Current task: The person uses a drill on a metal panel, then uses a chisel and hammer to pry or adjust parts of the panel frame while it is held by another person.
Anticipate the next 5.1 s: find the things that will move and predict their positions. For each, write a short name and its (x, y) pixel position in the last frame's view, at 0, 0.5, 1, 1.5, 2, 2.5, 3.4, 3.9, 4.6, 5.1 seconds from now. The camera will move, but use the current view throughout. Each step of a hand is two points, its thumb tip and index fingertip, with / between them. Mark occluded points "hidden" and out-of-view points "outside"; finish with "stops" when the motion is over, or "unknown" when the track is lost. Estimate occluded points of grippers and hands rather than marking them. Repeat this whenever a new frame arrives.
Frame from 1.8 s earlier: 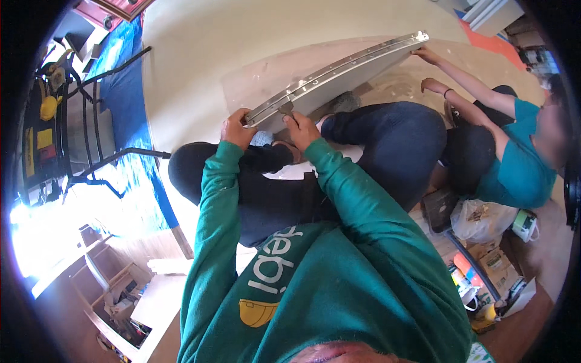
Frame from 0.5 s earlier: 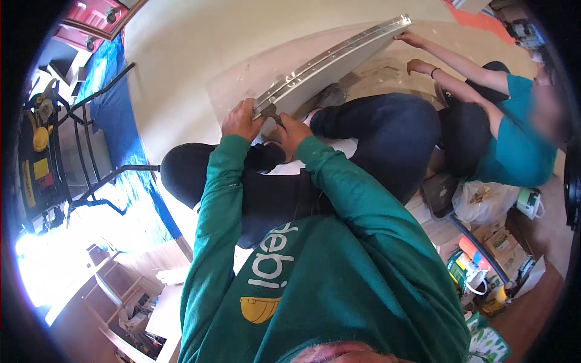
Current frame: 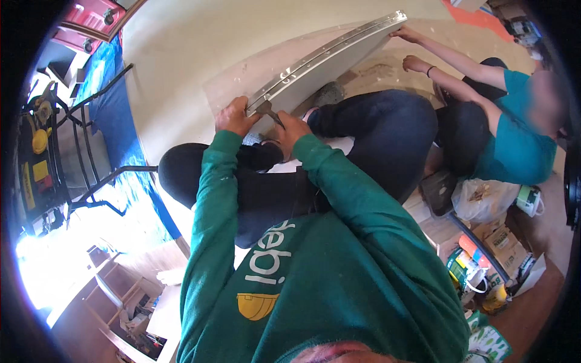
wide chisel with pale wooden handle: (275, 118) (280, 117) (280, 113) (292, 110) (289, 99) (291, 99) (301, 101) (302, 105) stops
left hand: (261, 116)/(246, 109) (263, 115)/(252, 104) (259, 115)/(246, 98) (257, 114)/(247, 97) (254, 104)/(242, 97) (262, 100)/(253, 85) (271, 102)/(257, 86) (272, 100)/(259, 86) (269, 106)/(257, 95) (268, 106)/(255, 98)
right hand: (278, 127)/(281, 122) (283, 128)/(286, 122) (289, 122)/(285, 113) (293, 126)/(298, 118) (289, 105)/(295, 108) (291, 103)/(296, 108) (296, 109)/(300, 111) (300, 112)/(307, 115) (294, 112)/(298, 117) (294, 111)/(294, 118)

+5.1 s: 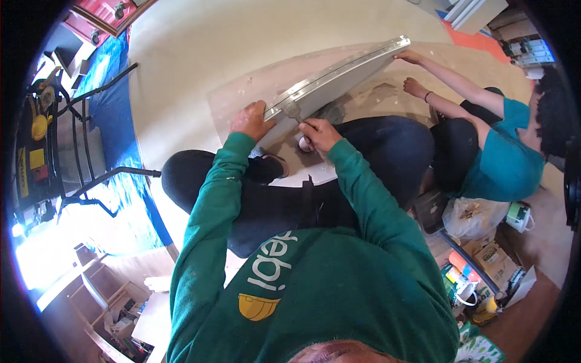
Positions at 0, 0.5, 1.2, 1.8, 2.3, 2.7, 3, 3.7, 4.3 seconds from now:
right hand: (300, 129)/(298, 135) (298, 123)/(299, 131) (293, 127)/(298, 139) (295, 121)/(301, 131) (293, 122)/(297, 134) (290, 121)/(298, 133) stops

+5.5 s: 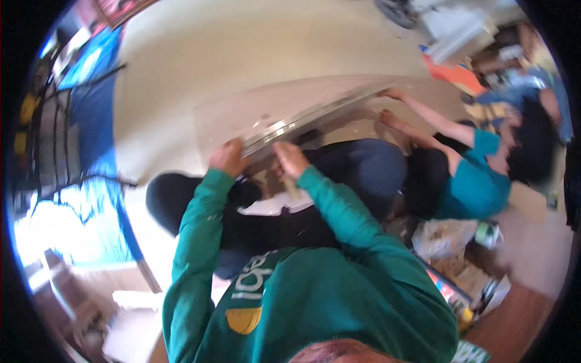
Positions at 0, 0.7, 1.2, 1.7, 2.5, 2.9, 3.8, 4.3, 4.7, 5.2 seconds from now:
wide chisel with pale wooden handle: (283, 168) (262, 156) (273, 150) (284, 155) (254, 166) (244, 170) (250, 171) (249, 169) (251, 162) (249, 168)
white panel with metal edge rail: (316, 120) (321, 114) (321, 114) (312, 120) (312, 112) (312, 117) (306, 121) stops
left hand: (248, 159)/(238, 150) (235, 160)/(221, 158) (237, 160)/(225, 152) (242, 160)/(231, 146) (230, 164)/(222, 149) (223, 168)/(215, 153) (237, 168)/(228, 157) (235, 167)/(226, 157) stops
right hand: (276, 143)/(273, 156) (258, 133)/(253, 140) (272, 147)/(270, 155) (282, 160)/(282, 171) (257, 167)/(259, 172) (240, 172)/(244, 176) (251, 169)/(251, 175) (248, 170)/(251, 175) (245, 164)/(251, 171) (239, 163)/(243, 174)

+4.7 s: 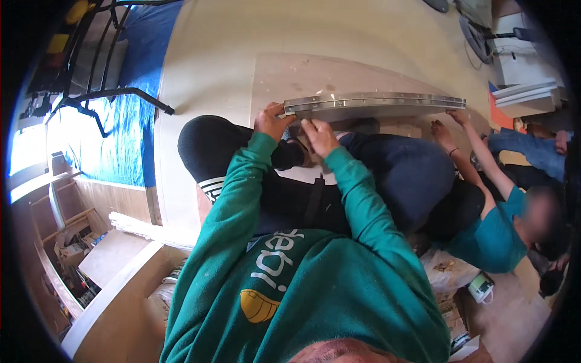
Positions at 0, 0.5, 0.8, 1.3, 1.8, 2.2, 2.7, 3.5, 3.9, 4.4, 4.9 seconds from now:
wide chisel with pale wooden handle: (309, 124) (305, 129) (304, 130) (305, 132) (305, 142) (310, 150) (311, 147) (315, 140) (321, 131) (328, 127) (317, 138)
white panel with metal edge rail: (376, 105) (376, 104) (376, 104) (375, 104) (376, 103) (375, 103) (378, 106) (373, 100) (375, 92) (375, 90) (376, 96)
left hand: (292, 119)/(287, 107) (292, 118)/(288, 106) (291, 118)/(287, 107) (291, 118)/(288, 108) (292, 119)/(289, 107) (296, 120)/(291, 106) (309, 120)/(305, 113) (316, 119)/(307, 117) (325, 115)/(310, 113) (325, 114)/(313, 108) (320, 115)/(311, 107)
right hand: (303, 123)/(304, 133) (298, 121)/(296, 133) (299, 120)/(297, 135) (300, 120)/(301, 133) (298, 118)/(298, 134) (303, 117)/(302, 135) (311, 127)/(301, 128) (313, 116)/(309, 134) (317, 108)/(314, 126) (320, 104)/(316, 117) (315, 114)/(309, 126)

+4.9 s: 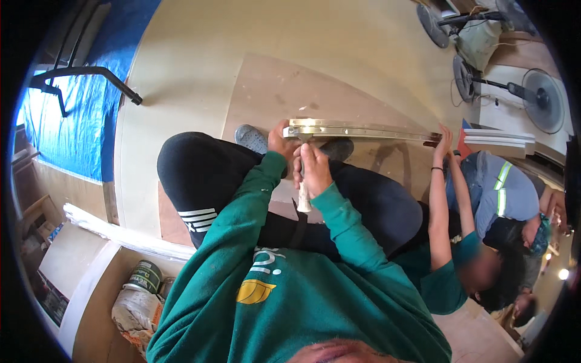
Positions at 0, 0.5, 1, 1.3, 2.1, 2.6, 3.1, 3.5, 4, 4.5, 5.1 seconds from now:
wide chisel with pale wooden handle: (303, 172) (309, 163) (310, 161) (302, 158) (292, 149) (301, 157) (305, 148) (300, 145) (302, 145) (293, 159) (302, 163)
left hand: (304, 139)/(295, 128) (300, 135)/(292, 129) (300, 135)/(296, 125) (288, 127)/(290, 121) (310, 140)/(294, 125) (293, 135)/(289, 125) (294, 141)/(288, 126) (295, 138)/(287, 129) (298, 134)/(291, 128) (293, 136)/(285, 132) (297, 135)/(292, 133)
right hand: (305, 147)/(296, 157) (304, 134)/(298, 144) (311, 167)/(307, 171) (302, 165)/(303, 170) (292, 156)/(295, 153) (301, 161)/(305, 167) (300, 150)/(303, 158) (298, 145)/(298, 144) (297, 145)/(297, 148) (294, 148)/(283, 161) (304, 144)/(293, 154)

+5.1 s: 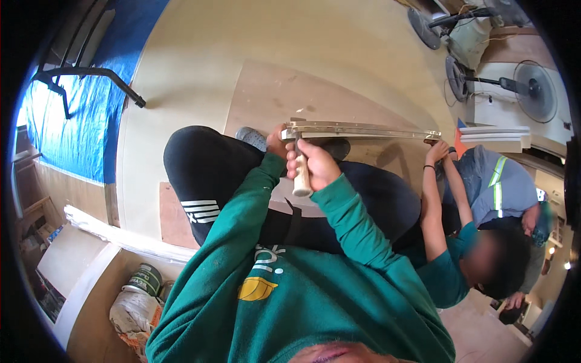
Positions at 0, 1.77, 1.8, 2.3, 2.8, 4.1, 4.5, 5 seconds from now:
wide chisel with pale wooden handle: (300, 158) (411, 248) (417, 250) (388, 205) (402, 166) (415, 151) (410, 148) (416, 148)
white panel with metal edge rail: (361, 131) (363, 134) (365, 134) (378, 141) (395, 138) (394, 139) (401, 142) (400, 136)
left hand: (295, 137)/(290, 135) (274, 117)/(272, 109) (274, 115)/(270, 108) (344, 120)/(335, 98) (368, 128)/(368, 114) (363, 132)/(365, 123) (367, 143)/(370, 130) (366, 140)/(365, 127)
right hand: (301, 140)/(290, 150) (423, 240)/(413, 234) (429, 245)/(421, 239) (378, 207)/(381, 201) (397, 171)/(397, 167) (412, 153)/(410, 150) (407, 147)/(406, 147) (413, 144)/(406, 145)

